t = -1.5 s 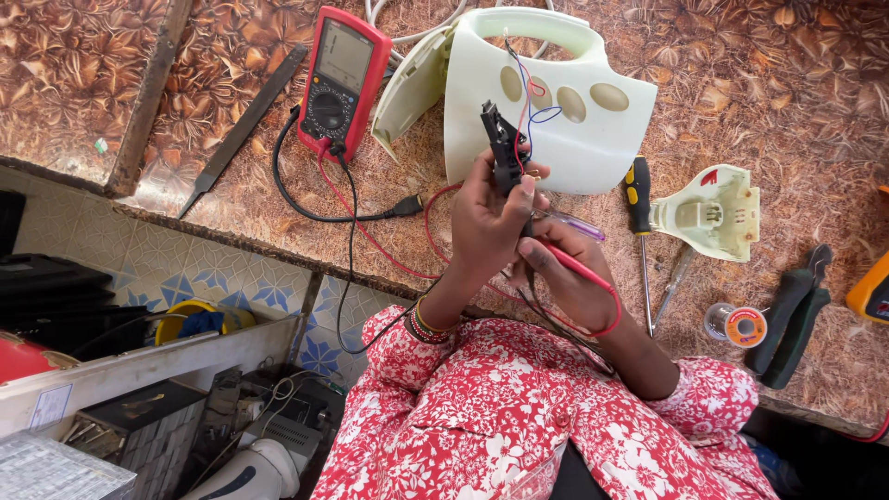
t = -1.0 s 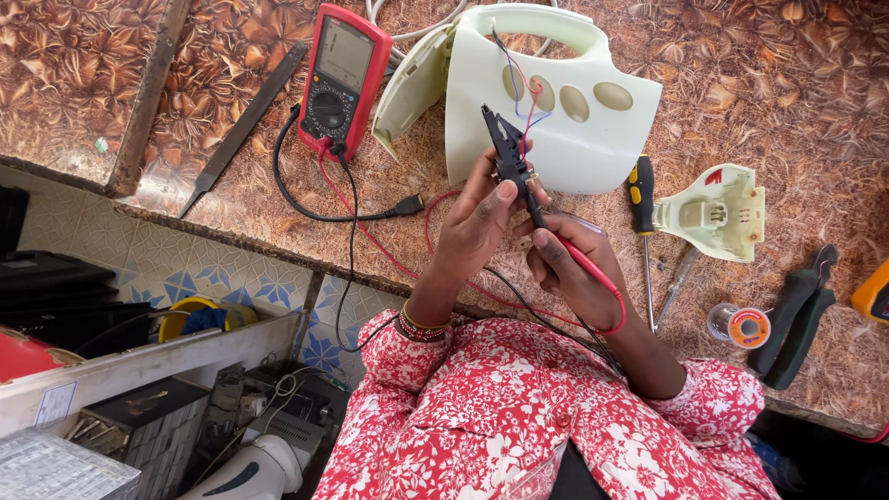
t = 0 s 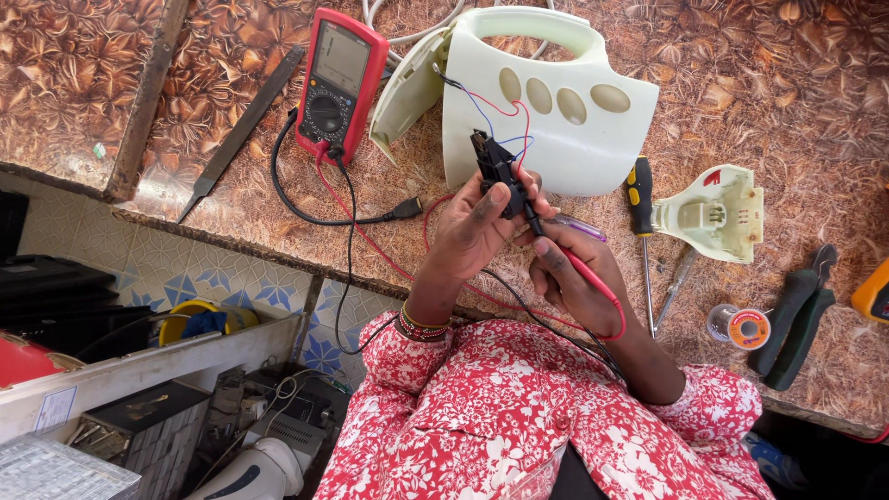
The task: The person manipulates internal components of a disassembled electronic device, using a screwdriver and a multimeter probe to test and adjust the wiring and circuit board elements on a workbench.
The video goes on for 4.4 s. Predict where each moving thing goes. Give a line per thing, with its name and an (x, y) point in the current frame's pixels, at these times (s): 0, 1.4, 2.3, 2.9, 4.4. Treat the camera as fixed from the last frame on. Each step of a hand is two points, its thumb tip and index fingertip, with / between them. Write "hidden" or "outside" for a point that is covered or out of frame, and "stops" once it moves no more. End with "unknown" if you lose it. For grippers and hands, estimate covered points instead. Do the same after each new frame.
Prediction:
black kettle switch assembly with wires: (499, 171) (508, 171) (502, 166) (500, 166) (532, 184)
left hand: (501, 190)/(522, 178) (496, 194)/(520, 171) (488, 190)/(510, 177) (495, 189)/(505, 174) (529, 208)/(515, 185)
right hand: (542, 241)/(523, 241) (533, 241)/(525, 254) (538, 244)/(519, 234) (531, 252)/(521, 240) (550, 241)/(564, 226)

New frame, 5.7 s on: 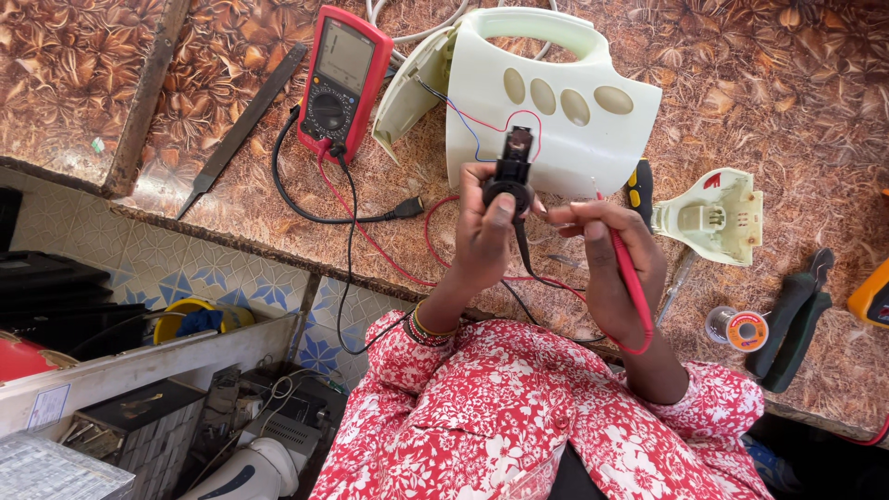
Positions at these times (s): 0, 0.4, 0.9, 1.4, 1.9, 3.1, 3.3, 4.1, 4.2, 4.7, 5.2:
black kettle switch assembly with wires: (511, 172) (488, 163) (494, 160) (494, 160) (497, 164) (541, 192) (542, 190) (543, 191) (544, 191) (543, 190) (535, 191)
red multimeter probe: (626, 269) (572, 289) (577, 295) (579, 295) (576, 293) (595, 277) (595, 279) (593, 278) (596, 278) (597, 277) (590, 280)
black multimeter probe: (521, 239) (523, 231) (524, 227) (527, 231) (527, 232) (573, 214) (573, 217) (577, 213) (581, 212) (576, 213) (559, 220)
left hand: (508, 199)/(504, 177) (475, 183)/(493, 167) (472, 177)/(502, 167) (485, 182)/(506, 166) (490, 188)/(506, 177) (511, 193)/(550, 187) (513, 193)/(554, 189) (519, 191)/(554, 202) (519, 193)/(554, 196) (517, 193)/(554, 184) (507, 196)/(540, 180)
right hand: (585, 226)/(569, 212) (525, 251)/(522, 248) (535, 251)/(521, 247) (534, 241)/(521, 264) (530, 243)/(516, 263) (549, 224)/(553, 221) (548, 227)/(554, 221) (551, 225)/(555, 220) (554, 225)/(558, 220) (552, 223)/(558, 224) (546, 230)/(549, 221)

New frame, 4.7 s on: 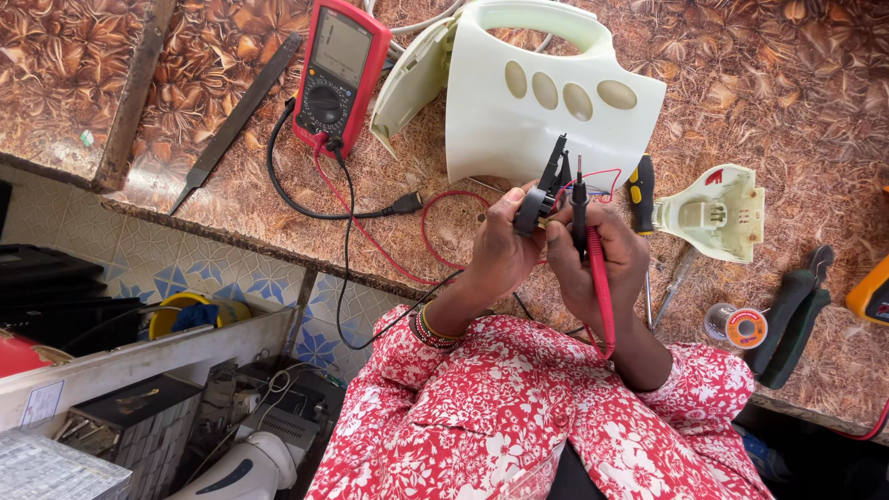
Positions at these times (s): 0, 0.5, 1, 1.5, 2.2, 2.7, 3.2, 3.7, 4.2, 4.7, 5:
black kettle switch assembly with wires: (545, 187) (537, 189) (508, 174) (497, 173) stops
red multimeter probe: (600, 278) (593, 281) (596, 306) (588, 308) (585, 306) (584, 307) (590, 311) (591, 310) (592, 302) (593, 299) (585, 299)
black multimeter probe: (579, 212) (562, 219) (539, 227) (529, 231) (528, 239) (527, 239) (533, 236) stops
left hand: (519, 191)/(556, 181) (508, 193)/(542, 178) (482, 193)/(525, 178) (475, 193)/(511, 180) (483, 199)/(519, 172) (486, 197)/(527, 178) (477, 193)/(527, 175) (492, 199)/(526, 182) (496, 190)/(528, 177) (493, 192)/(522, 179) (495, 193)/(521, 179)
right hand: (555, 222)/(561, 223) (549, 229)/(552, 220) (553, 248)/(527, 258) (537, 252)/(518, 261) (533, 255)/(522, 273) (535, 257)/(522, 269) (540, 257)/(526, 264) (541, 255)/(530, 270) (545, 249)/(532, 257) (545, 252)/(533, 251) (535, 258)/(528, 248)

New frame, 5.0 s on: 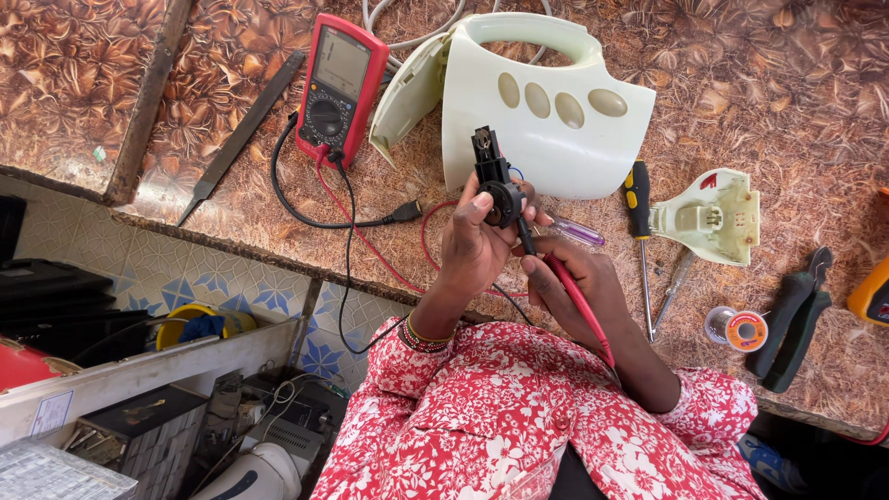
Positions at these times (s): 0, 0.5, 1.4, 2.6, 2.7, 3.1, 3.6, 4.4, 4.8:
black kettle switch assembly with wires: (493, 176) (491, 178) (515, 184) (536, 193) (535, 192) (538, 189) (540, 189) (488, 177) (495, 168)
red multimeter probe: (578, 299) (578, 291) (591, 274) (588, 277) (589, 276) (590, 266) (605, 272) (578, 306) (580, 307)
left hand: (488, 196)/(513, 183) (486, 200)/(508, 185) (513, 208)/(519, 198) (535, 217)/(527, 203) (538, 217)/(528, 202) (543, 216)/(529, 200) (543, 218)/(530, 202) (471, 194)/(509, 184) (476, 191)/(516, 173)
right hand: (528, 259)/(522, 250) (532, 257)/(529, 236) (545, 251)/(562, 237) (549, 230)/(566, 232) (551, 229)/(568, 232) (547, 225)/(568, 228) (552, 221)/(569, 225) (523, 253)/(517, 281) (527, 251)/(518, 277)

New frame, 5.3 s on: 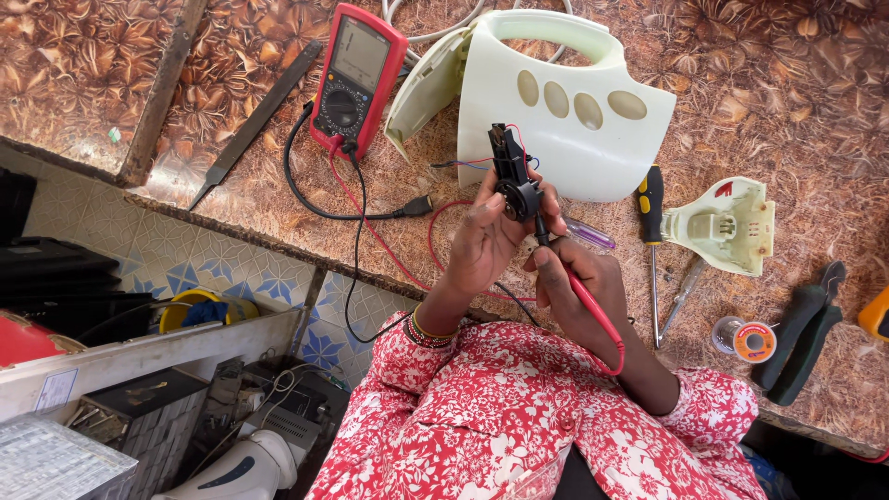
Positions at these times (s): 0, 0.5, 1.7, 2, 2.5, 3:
black kettle switch assembly with wires: (513, 171) (516, 176) (509, 193) (505, 184) (512, 187) (516, 185)
black multimeter probe: (542, 232) (545, 234) (551, 248) (546, 246) (542, 247) (549, 242)
left hand: (495, 199)/(534, 175) (499, 206)/(541, 180) (510, 219)/(538, 188) (502, 208)/(537, 186) (505, 212)/(540, 197) (515, 208)/(540, 186)
right hand: (541, 250)/(531, 275) (543, 252)/(532, 275) (543, 255)/(538, 282) (540, 257)/(547, 292) (539, 262)/(547, 299) (545, 258)/(545, 290)

